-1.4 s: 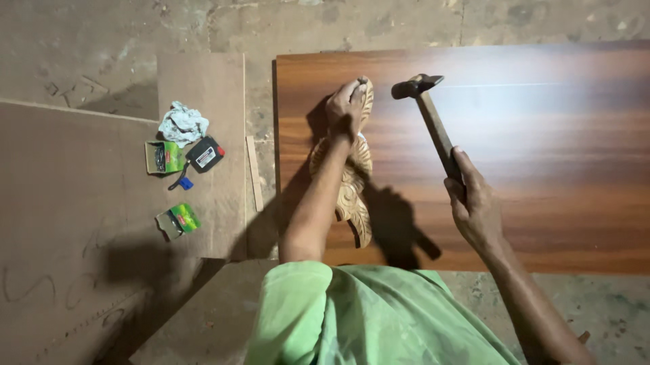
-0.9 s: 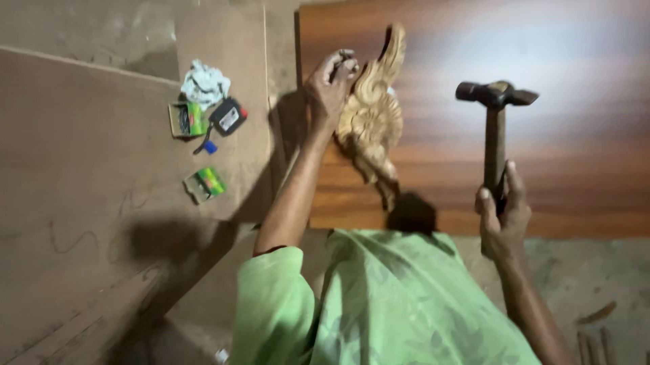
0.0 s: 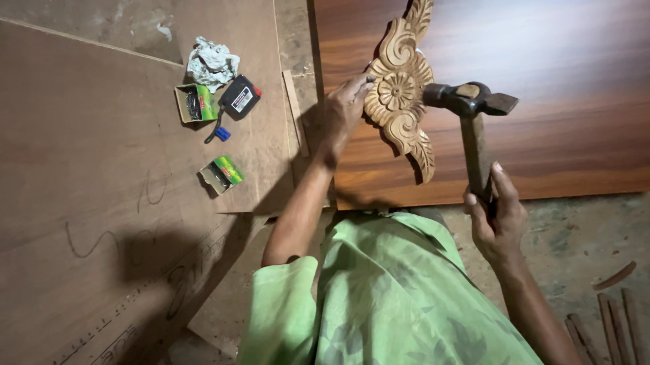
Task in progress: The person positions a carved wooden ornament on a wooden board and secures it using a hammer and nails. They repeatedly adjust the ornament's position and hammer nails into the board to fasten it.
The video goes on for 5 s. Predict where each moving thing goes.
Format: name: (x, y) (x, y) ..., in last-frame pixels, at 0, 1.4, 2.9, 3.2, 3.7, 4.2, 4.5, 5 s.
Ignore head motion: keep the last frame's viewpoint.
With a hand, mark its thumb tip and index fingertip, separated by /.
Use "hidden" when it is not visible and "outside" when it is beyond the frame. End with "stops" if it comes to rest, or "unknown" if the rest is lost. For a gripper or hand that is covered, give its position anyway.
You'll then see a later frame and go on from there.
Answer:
hammer with wooden handle: (474, 142) (441, 99) (510, 163) (528, 157) (525, 156) (487, 142) (565, 169) (530, 133)
small metal nail punch: (370, 79) (371, 85) (416, 84) (439, 100) (436, 99) stops
left hand: (367, 88)/(369, 75) (365, 96)/(367, 82) (414, 97)/(416, 89) (437, 104)/(440, 93) (433, 99)/(437, 90) (427, 100)/(426, 98) (434, 104)/(439, 92) (434, 105)/(438, 93)
right hand: (471, 195)/(497, 167) (466, 158)/(477, 137) (496, 212)/(525, 183) (508, 215)/(541, 186) (514, 208)/(550, 183) (503, 184)/(508, 156) (530, 189)/(551, 172) (520, 190)/(549, 165)

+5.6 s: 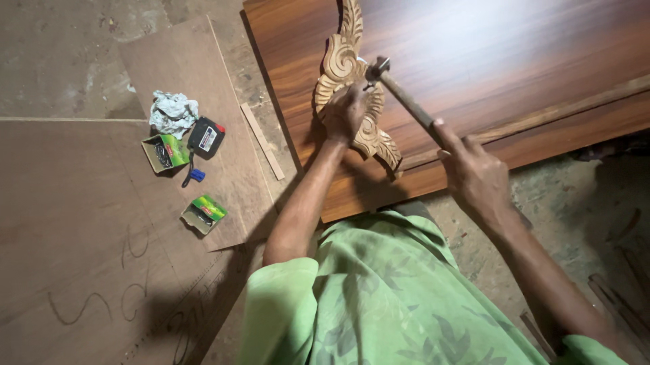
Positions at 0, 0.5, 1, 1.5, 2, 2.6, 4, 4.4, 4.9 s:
hammer with wooden handle: (416, 109) (417, 103) (419, 99) (419, 116) (437, 152) (462, 206) (437, 216) (462, 224) (451, 203)
small metal nail punch: (369, 86) (367, 86) (370, 87) (369, 94) (347, 56) (396, 181) (392, 189) (395, 194) (396, 182)
left hand: (367, 91)/(367, 83) (366, 93)/(364, 80) (371, 92)/(369, 80) (368, 95)/(367, 83) (354, 63)/(353, 59) (391, 176)/(392, 166) (389, 183)/(390, 175) stops
right hand: (445, 152)/(445, 121) (448, 156)/(453, 129) (453, 157)/(450, 132) (435, 165)/(435, 131) (447, 203)/(461, 168) (468, 262)/(486, 233) (467, 265)/(469, 239) (487, 270)/(502, 255) (479, 260)/(483, 234)

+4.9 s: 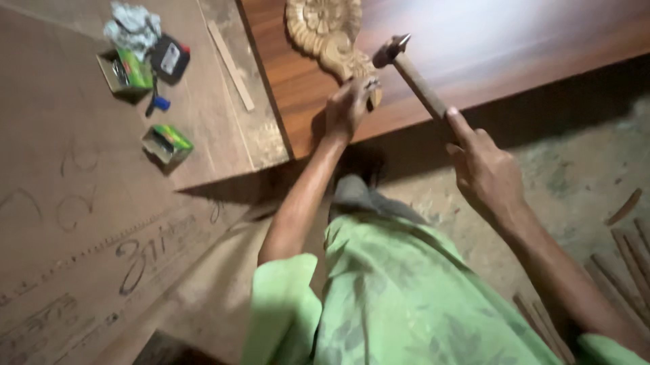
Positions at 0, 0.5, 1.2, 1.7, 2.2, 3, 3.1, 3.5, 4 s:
hammer with wooden handle: (425, 93) (409, 105) (427, 102) outside outside outside outside outside outside
small metal nail punch: (372, 83) (369, 83) (353, 56) (175, 17) (115, 29) (120, 30) stops
left hand: (369, 96)/(369, 86) (362, 91)/(363, 88) (355, 73)/(353, 66) (202, 49)/(200, 42) (154, 53)/(147, 43) (175, 55)/(159, 43) (189, 47)/(175, 34) (245, 35)/(240, 20) (263, 58)/(260, 45)
right hand: (453, 158)/(456, 121) (437, 160)/(431, 128) (424, 146)/(438, 114) outside outside outside outside outside outside

